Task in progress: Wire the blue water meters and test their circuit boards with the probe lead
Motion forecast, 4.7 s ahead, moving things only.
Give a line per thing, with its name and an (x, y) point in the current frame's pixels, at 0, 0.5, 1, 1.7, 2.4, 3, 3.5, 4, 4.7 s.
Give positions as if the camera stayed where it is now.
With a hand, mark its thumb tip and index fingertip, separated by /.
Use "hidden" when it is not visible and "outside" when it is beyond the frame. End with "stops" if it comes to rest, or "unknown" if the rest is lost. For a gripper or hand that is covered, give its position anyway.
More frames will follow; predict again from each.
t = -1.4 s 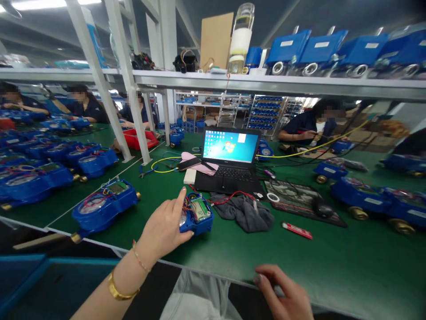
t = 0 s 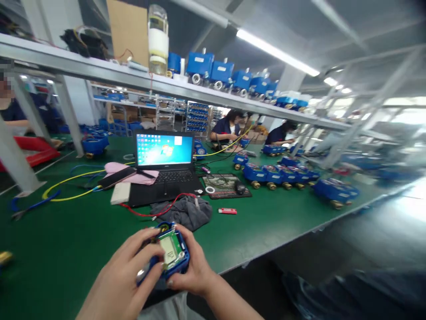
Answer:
red probe lead: (163, 210) (163, 210) (163, 210) (169, 208) (163, 203) (165, 206) (153, 216) (149, 210) (155, 207)

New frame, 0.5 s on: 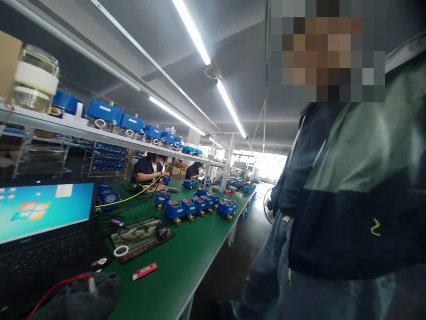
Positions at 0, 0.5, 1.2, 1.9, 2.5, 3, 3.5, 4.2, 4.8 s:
red probe lead: (60, 284) (60, 284) outside outside outside outside outside outside outside

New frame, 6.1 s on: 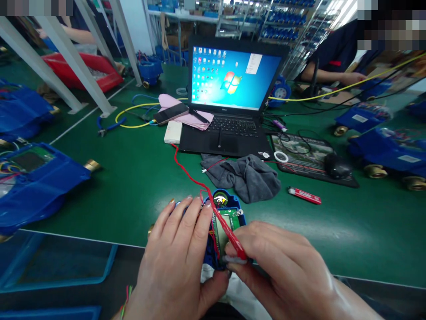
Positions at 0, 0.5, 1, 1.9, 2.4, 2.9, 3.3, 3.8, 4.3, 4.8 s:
red probe lead: (213, 204) (211, 204) (210, 204) (220, 192) (218, 194) (214, 197) (208, 198) stops
left hand: (224, 261)/(212, 212) (213, 255)/(207, 213) (214, 253)/(209, 211) (222, 260)/(213, 209) (223, 261)/(213, 210) (223, 259)/(213, 210) (222, 262)/(212, 212) (216, 261)/(210, 210) (225, 262)/(212, 213) (226, 264)/(210, 213)

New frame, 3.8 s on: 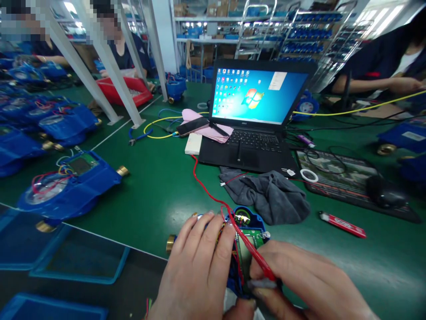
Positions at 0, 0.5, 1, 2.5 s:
left hand: (239, 288)/(234, 228) (250, 291)/(236, 231) (252, 294)/(234, 231) (243, 292)/(236, 232)
right hand: (259, 280)/(256, 286) (261, 279)/(256, 287) (267, 274)/(255, 282) (260, 283)/(261, 295)

